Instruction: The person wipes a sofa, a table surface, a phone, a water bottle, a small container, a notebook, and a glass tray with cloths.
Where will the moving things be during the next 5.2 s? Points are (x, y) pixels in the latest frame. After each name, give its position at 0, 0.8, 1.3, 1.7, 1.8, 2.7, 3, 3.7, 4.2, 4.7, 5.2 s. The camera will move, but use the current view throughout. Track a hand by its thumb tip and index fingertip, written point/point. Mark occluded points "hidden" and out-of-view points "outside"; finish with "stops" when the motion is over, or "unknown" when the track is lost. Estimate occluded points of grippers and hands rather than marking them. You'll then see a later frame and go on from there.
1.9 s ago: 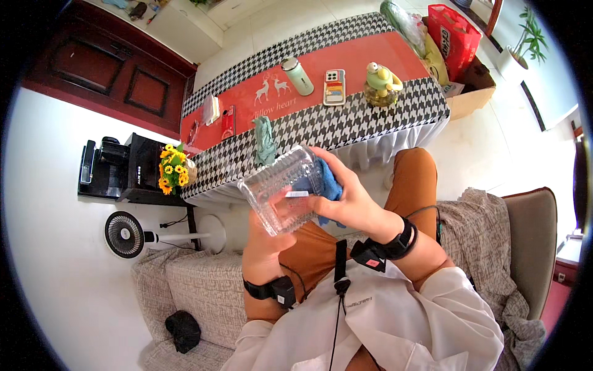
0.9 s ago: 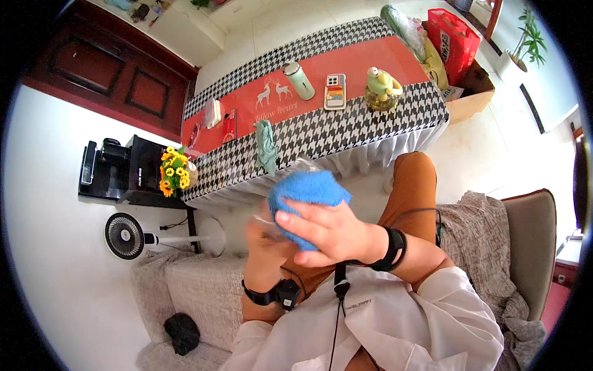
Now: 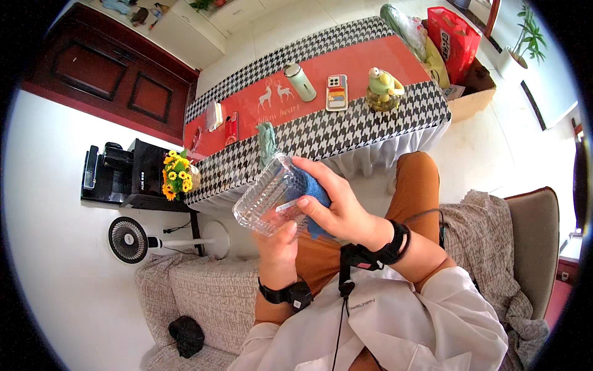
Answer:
clear square glass tray: (271, 195) (295, 171) (295, 178) (310, 180) (319, 180) (306, 173) (315, 143) hidden hidden (314, 125) (314, 125)
blue cloth: (315, 195) (326, 179) (327, 184) (336, 229) (339, 228) (340, 178) (360, 147) (279, 110) (268, 123) (273, 157) (275, 147)
pale green cloth: (266, 142) (266, 142) (266, 142) (266, 142) (266, 142) (266, 142) (266, 142) (258, 136) (237, 148) (218, 163) (203, 167)
left hand: (292, 226)/(273, 186) (299, 216)/(301, 184) (307, 220)/(305, 180) (332, 222)/(321, 192) (335, 224)/(330, 194) (300, 180)/(307, 173) (319, 149)/(319, 148) (273, 160)/(267, 150) (250, 168)/(244, 160) (237, 170)/(234, 168) (222, 174)/(213, 173)
right hand: (302, 199)/(297, 157) (309, 214)/(299, 189) (321, 179)/(325, 153) (329, 165)/(305, 178) (340, 166)/(307, 179) (343, 154)/(338, 139) (374, 121)/(361, 123) (282, 132)/(278, 121) (278, 141)/(279, 137) (280, 173)/(276, 166) (280, 160)/(275, 148)

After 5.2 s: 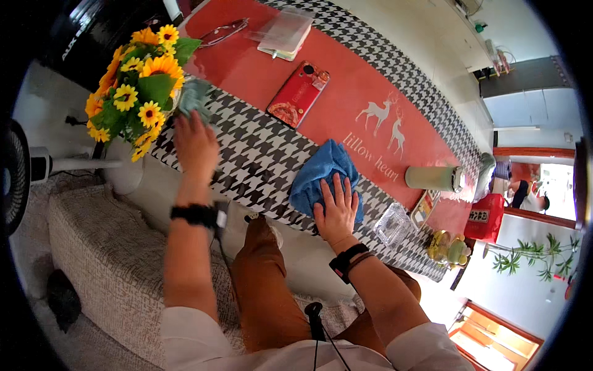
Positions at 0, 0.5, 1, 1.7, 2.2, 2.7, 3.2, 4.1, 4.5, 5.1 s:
blue cloth: (324, 180) (324, 180) (324, 180) (334, 196) (322, 178) (328, 178) (321, 185) (330, 202) (326, 202) (356, 218)
pale green cloth: (194, 98) (224, 102) (224, 102) (224, 102) (265, 77) (216, 121) (209, 97) (211, 123) stops
red phone: (298, 95) (298, 95) (327, 88) (394, 158) stops
basket of sunflowers: (137, 91) (137, 91) (137, 91) (137, 91) (137, 91) (137, 91) (137, 91) (137, 103) (173, 91) (323, 94)
left hand: (211, 130)/(197, 113) (282, 102)/(268, 80) (333, 107)/(313, 90) (359, 145)/(355, 121) (262, 110)/(254, 88) (232, 162)/(224, 139) (216, 133)/(207, 116) (125, 156)/(136, 153) (143, 174)/(152, 165) (287, 159)/(288, 144)
right hand: (317, 204)/(322, 182) (315, 205)/(321, 183) (309, 205)/(316, 182) (302, 210)/(308, 186) (311, 203)/(318, 181) (317, 199)/(324, 178) (312, 210)/(316, 190) (320, 228)/(325, 209) (315, 228)/(321, 209) (320, 224)/(328, 215)

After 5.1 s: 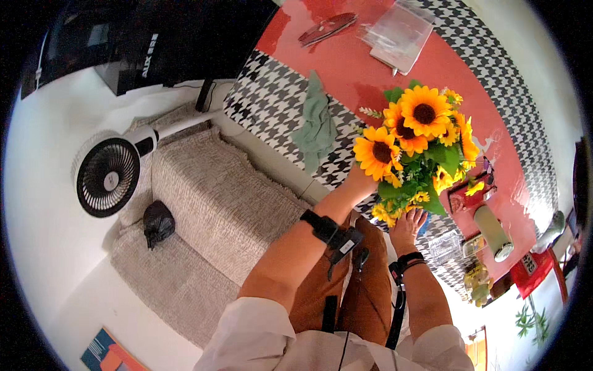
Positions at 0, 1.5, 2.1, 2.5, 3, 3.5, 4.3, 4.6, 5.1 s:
blue cloth: (423, 224) (415, 195) (357, 162) (281, 110) (290, 100) (353, 143) (313, 93) stops
pale green cloth: (315, 125) (315, 125) (315, 125) (238, 97) (247, 83) (342, 99) (284, 61) (288, 65) (294, 71)
sunglasses: (327, 30) (327, 30) (327, 30) (327, 30) (327, 30) (327, 30) (327, 30) (327, 30) (284, 56)
left hand: (379, 172)/(383, 157) (195, 277)/(195, 278) (223, 158)/(229, 151) (229, 94)/(232, 81) (277, 112)/(276, 91) (331, 139)/(342, 121) (318, 96)/(321, 72) (313, 62)/(318, 42) (261, 67)/(255, 56)
right hand: (393, 217)/(403, 211) (403, 210)/(416, 197) (340, 161)/(354, 148) (263, 126)/(262, 108) (296, 134)/(299, 114) (354, 170)/(372, 160) (351, 169)/(367, 158) (351, 172)/(368, 160) (349, 172)/(361, 156)

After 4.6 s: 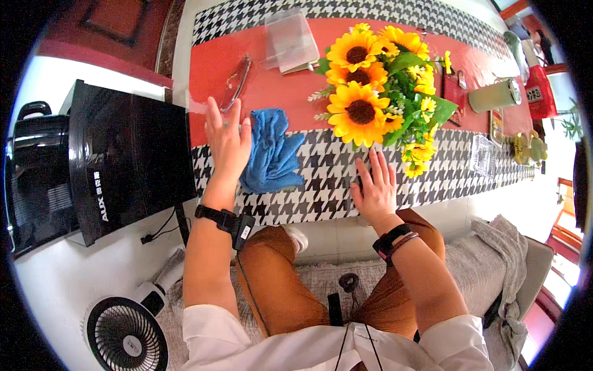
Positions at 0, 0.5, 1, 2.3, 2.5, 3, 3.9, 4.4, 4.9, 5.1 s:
blue cloth: (270, 150) (270, 150) (276, 161) outside outside outside (336, 274) (302, 221) (243, 135) (199, 62)
pale green cloth: (229, 139) (238, 140) (246, 141) hidden hidden (428, 350) hidden hidden (277, 164) (234, 70)
sunglasses: (236, 83) (220, 131) (223, 214) (290, 366) (288, 366) (298, 360) (380, 183) hidden hidden hidden
left hand: (246, 120)/(237, 100) (208, 156)/(197, 151) (208, 241)/(210, 241) outside/(317, 351) outside/(319, 348) (296, 364)/(315, 345) (372, 183)/(366, 187) (274, 183)/(274, 177) (264, 155)/(248, 128) (214, 64)/(198, 54)
right hand: (357, 185)/(360, 160) (355, 186)/(352, 162) (281, 177)/(276, 161) outside outside outside (341, 285)/(344, 277) (311, 230)/(313, 221) (292, 177)/(287, 153) (285, 185)/(281, 161)

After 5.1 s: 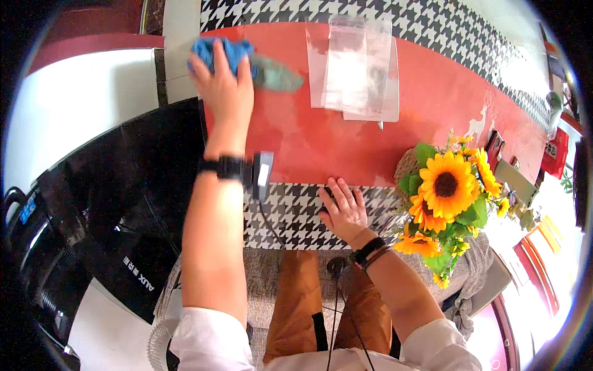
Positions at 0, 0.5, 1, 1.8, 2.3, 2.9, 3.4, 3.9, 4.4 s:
blue cloth: (222, 57) (242, 98) (278, 129) stops
pale green cloth: (275, 75) (271, 138) (313, 153) stops
clear plastic bags: (351, 67) (351, 67) (351, 67) (362, 66) (347, 63) (357, 69) (356, 92) (265, 205) (275, 202)
left hand: (245, 60)/(219, 41) (248, 119)/(241, 89) (301, 142)/(298, 100) (335, 83)/(367, 17) (333, 116)/(334, 63) (359, 49)/(363, 1) (342, 67)/(331, 57) (247, 198)/(244, 195) (262, 220)/(258, 186)

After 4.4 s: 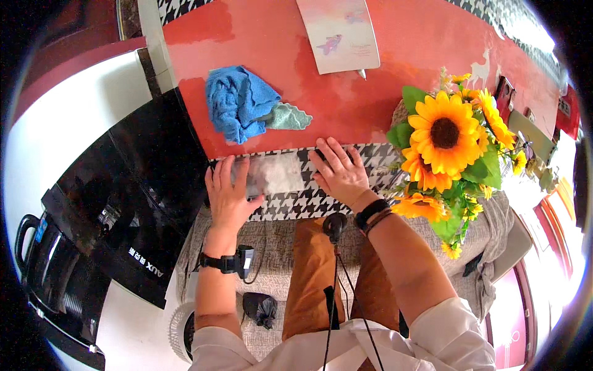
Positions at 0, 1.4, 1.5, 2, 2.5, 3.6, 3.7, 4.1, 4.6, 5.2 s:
blue cloth: (240, 103) (240, 103) (240, 103) (246, 93) outside (351, 69) (342, 92) (353, 185) (325, 135) (327, 130)
pale green cloth: (287, 117) (287, 117) (287, 117) (289, 117) (283, 25) (343, 33) (334, 56) (358, 160) hidden hidden
basket of sunflowers: (451, 153) (451, 153) (451, 153) (451, 153) (451, 153) (451, 153) (451, 153) (451, 153) (443, 149) (363, 196)
pale pink notebook: (340, 32) (271, 184) (264, 188) (257, 166) stops
left hand: (258, 194)/(245, 161) (265, 199)/(265, 168) (260, 198)/(265, 175) (255, 113)/(230, 81) outside (343, 96)/(359, 72) (336, 121)/(350, 97) (341, 205)/(357, 193) (353, 161)/(350, 139) (336, 180)/(338, 150)
right hand: (318, 175)/(313, 153) (313, 176)/(309, 156) (311, 173)/(306, 153) (313, 175)/(308, 155) (328, 173)/(316, 155) (316, 176)/(310, 157) (312, 190)/(305, 173) (410, 214)/(409, 207) (465, 159)/(459, 147) (406, 154)/(393, 123)

